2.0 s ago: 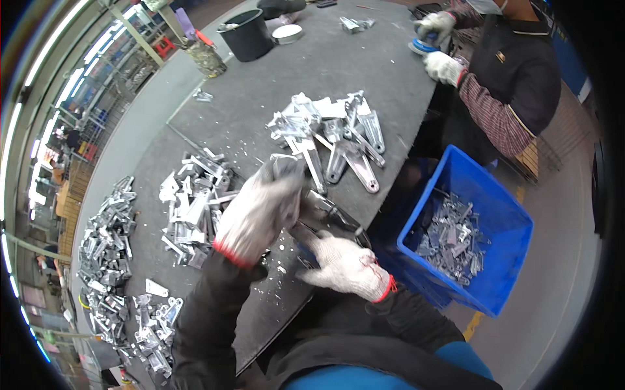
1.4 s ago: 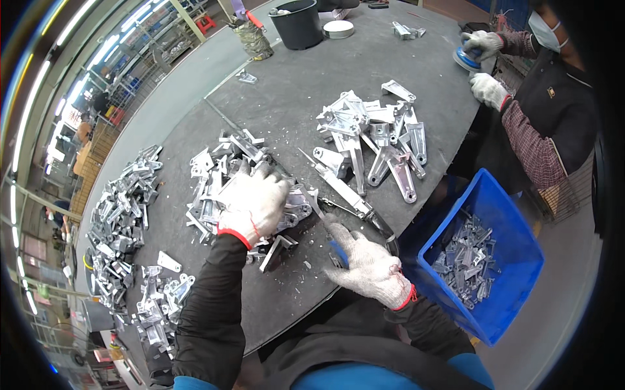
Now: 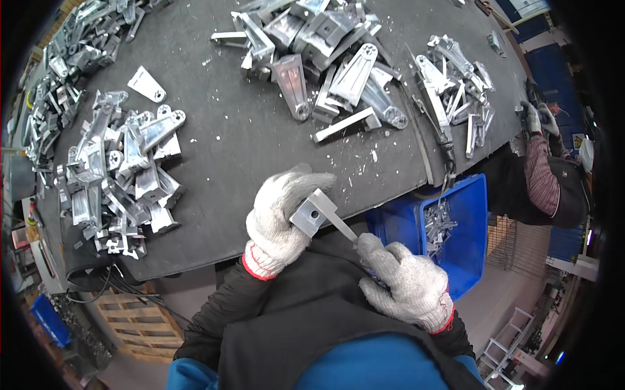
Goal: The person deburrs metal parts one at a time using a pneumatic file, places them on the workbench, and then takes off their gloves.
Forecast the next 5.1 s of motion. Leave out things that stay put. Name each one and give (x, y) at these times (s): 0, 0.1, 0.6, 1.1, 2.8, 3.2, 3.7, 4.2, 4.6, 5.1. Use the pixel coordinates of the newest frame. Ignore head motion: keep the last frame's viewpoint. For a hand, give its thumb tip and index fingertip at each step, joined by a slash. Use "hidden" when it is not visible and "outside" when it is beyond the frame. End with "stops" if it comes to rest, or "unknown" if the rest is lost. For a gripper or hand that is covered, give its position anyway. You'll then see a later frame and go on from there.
blue pneumatic file: (369, 251) (367, 252) (363, 264) (370, 260) (374, 254) (369, 273) (369, 274) (368, 277) (373, 262) (376, 259)
silver metal bracket: (312, 213) (315, 214) (314, 215) (314, 213) (308, 204) (309, 206) (311, 206) (310, 204) stops
left hand: (315, 209)/(322, 182) (317, 214)/(326, 183) (315, 219)/(326, 181) (318, 217)/(325, 181) (315, 199)/(304, 171) (315, 202)/(308, 175) (317, 201)/(316, 176) (315, 202)/(309, 172) (314, 204)/(301, 166) (315, 201)/(301, 166)
right hand: (368, 288)/(362, 243) (367, 288)/(359, 246) (365, 295)/(346, 245) (372, 294)/(364, 240) (370, 280)/(354, 257) (368, 302)/(356, 254) (365, 306)/(353, 254) (368, 304)/(356, 261) (372, 287)/(361, 249) (372, 286)/(361, 243)

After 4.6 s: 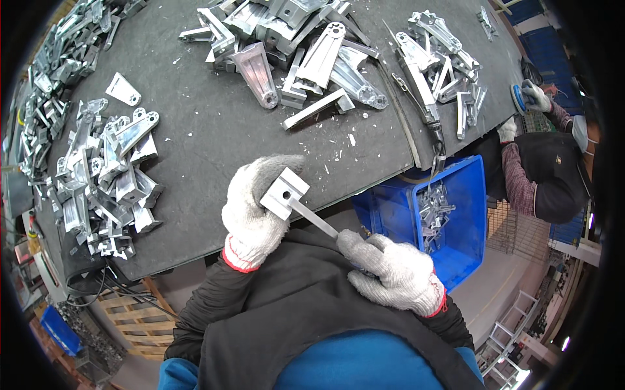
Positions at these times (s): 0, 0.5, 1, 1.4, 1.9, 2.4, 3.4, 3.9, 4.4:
blue pneumatic file: (357, 253) (360, 250) (368, 228) (369, 213) (376, 141) (359, 143) (374, 135) (379, 128) (396, 138)
silver metal bracket: (284, 193) (287, 190) (293, 183) (288, 179) (245, 191) hidden hidden (246, 181) (271, 192)
left hand: (290, 195)/(275, 156) (291, 192)/(275, 155) (292, 179)/(289, 154) (285, 178)/(284, 157) (260, 185)/(254, 161) (252, 192)/(230, 166) (252, 174)/(249, 155) (264, 173)/(248, 150) (282, 186)/(287, 165)
right hand: (357, 279)/(344, 240) (357, 278)/(342, 233) (363, 250)/(342, 226) (366, 240)/(345, 214) (357, 155)/(375, 106) (342, 161)/(356, 109) (356, 148)/(368, 91) (357, 145)/(380, 91) (377, 159)/(401, 88)

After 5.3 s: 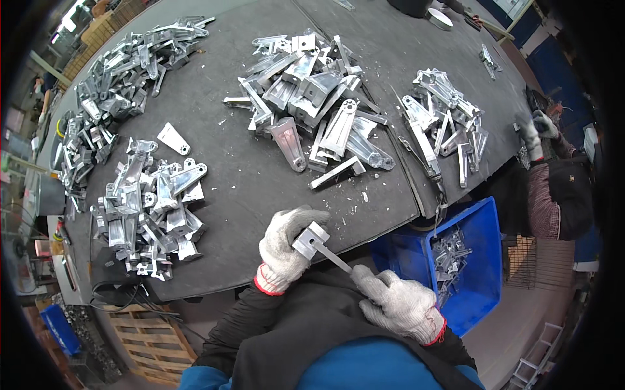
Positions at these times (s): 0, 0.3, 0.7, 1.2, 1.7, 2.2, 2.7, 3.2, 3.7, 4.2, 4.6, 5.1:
blue pneumatic file: (365, 282) (366, 282) (396, 244) (387, 192) (411, 173) (452, 208) (409, 205) (406, 193) (406, 235) (490, 211) (483, 219) (482, 218)
silver metal bracket: (311, 240) (310, 239) (319, 225) (440, 143) hidden hidden hidden hidden hidden hidden hidden hidden
silver metal bracket: (337, 174) (337, 174) (337, 174) (337, 174) (337, 174) (337, 174) (339, 170) (325, 183) (314, 222) (286, 216) (269, 211) (269, 211)
left hand: (318, 233)/(320, 216) (318, 234)/(319, 216) (324, 222)/(328, 204) (457, 133)/(440, 127) (369, 145)/(365, 135) (395, 257)/(413, 226) (345, 207)/(351, 191) (336, 215)/(340, 203) (316, 227)/(324, 197) (316, 219)/(317, 193) (439, 304)/(453, 236) (449, 303)/(438, 239)
right hand: (364, 306)/(353, 269) (364, 305)/(355, 266) (377, 274)/(392, 205) (366, 197)/(378, 163) (406, 197)/(407, 148) (435, 260)/(429, 214) (393, 230)/(421, 168) (387, 211)/(415, 166) (385, 250)/(417, 193) (509, 274)/(477, 232) (487, 270)/(460, 246) (480, 254)/(449, 241)

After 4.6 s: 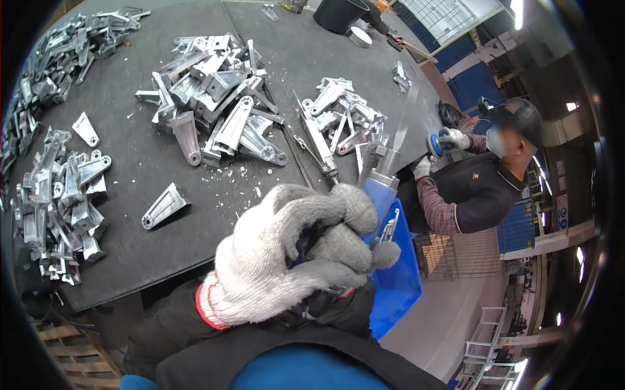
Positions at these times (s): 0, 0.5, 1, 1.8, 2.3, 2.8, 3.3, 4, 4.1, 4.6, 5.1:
blue pneumatic file: (379, 195) (374, 196) (355, 189) (346, 178) (343, 180) (338, 183) (346, 187) (349, 187) (348, 187) (344, 189) (337, 191)
left hand: (345, 282)/(344, 206) (356, 280)/(333, 219) (318, 231)/(315, 216) (319, 217)/(315, 201) (318, 217)/(315, 209) (324, 231)/(310, 214) (303, 208)/(308, 203) (314, 228)/(313, 209) (332, 247)/(313, 211) (323, 219)/(312, 210) (316, 235)/(304, 214)
right hand: (392, 245)/(358, 224) (381, 231)/(346, 221) (377, 221)/(341, 218) (371, 208)/(338, 212) (371, 205)/(339, 212) (374, 202)/(343, 212) (378, 200)/(351, 216) (381, 198)/(346, 207) (379, 201)/(341, 207) (373, 200)/(323, 205) (374, 202)/(326, 174)

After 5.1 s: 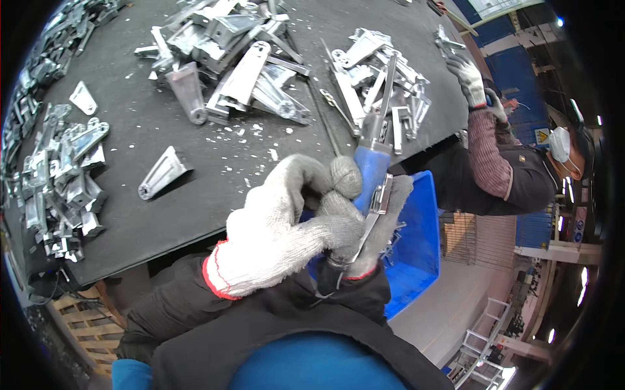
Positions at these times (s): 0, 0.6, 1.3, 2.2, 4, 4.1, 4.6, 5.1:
blue pneumatic file: (371, 166) (314, 167) (333, 152) (184, 128) (171, 136) stops
left hand: (338, 219)/(326, 190) (196, 214)/(194, 203) (178, 194)/(176, 184) (192, 186)/(192, 156) (324, 265)/(261, 210) (317, 264)/(248, 210) (275, 245)/(241, 204) (285, 243)/(251, 201)
right hand: (414, 186)/(357, 141) (290, 177)/(325, 132) (312, 157)/(348, 121) (174, 140)/(174, 86) (400, 164)/(349, 129) (379, 163)/(316, 123) (359, 153)/(316, 111) (343, 153)/(301, 116)

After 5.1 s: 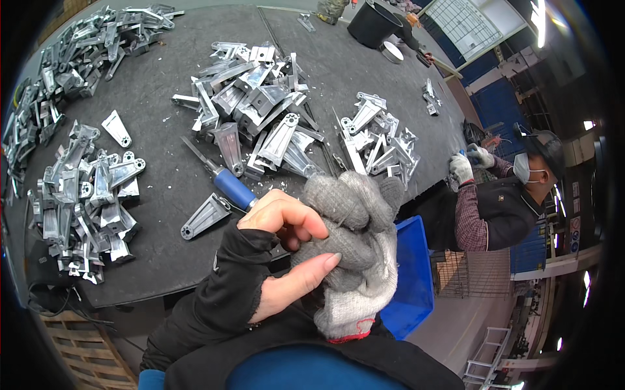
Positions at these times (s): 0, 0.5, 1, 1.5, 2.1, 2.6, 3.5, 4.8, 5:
left hand: (332, 265)/(313, 239) (332, 265)/(329, 237) (326, 255)/(319, 244) (316, 233)/(315, 231) (325, 256)/(326, 243) (328, 266)/(325, 250) (332, 276)/(311, 247) (313, 261)/(322, 252) (313, 262)/(319, 252)
right hand: (362, 207)/(332, 181) (372, 193)/(341, 174) (344, 213)/(334, 187) (349, 226)/(328, 186) (320, 238)/(331, 192) (362, 208)/(334, 202) (371, 208)/(342, 203) (385, 181)/(371, 221) (391, 185)/(370, 226)

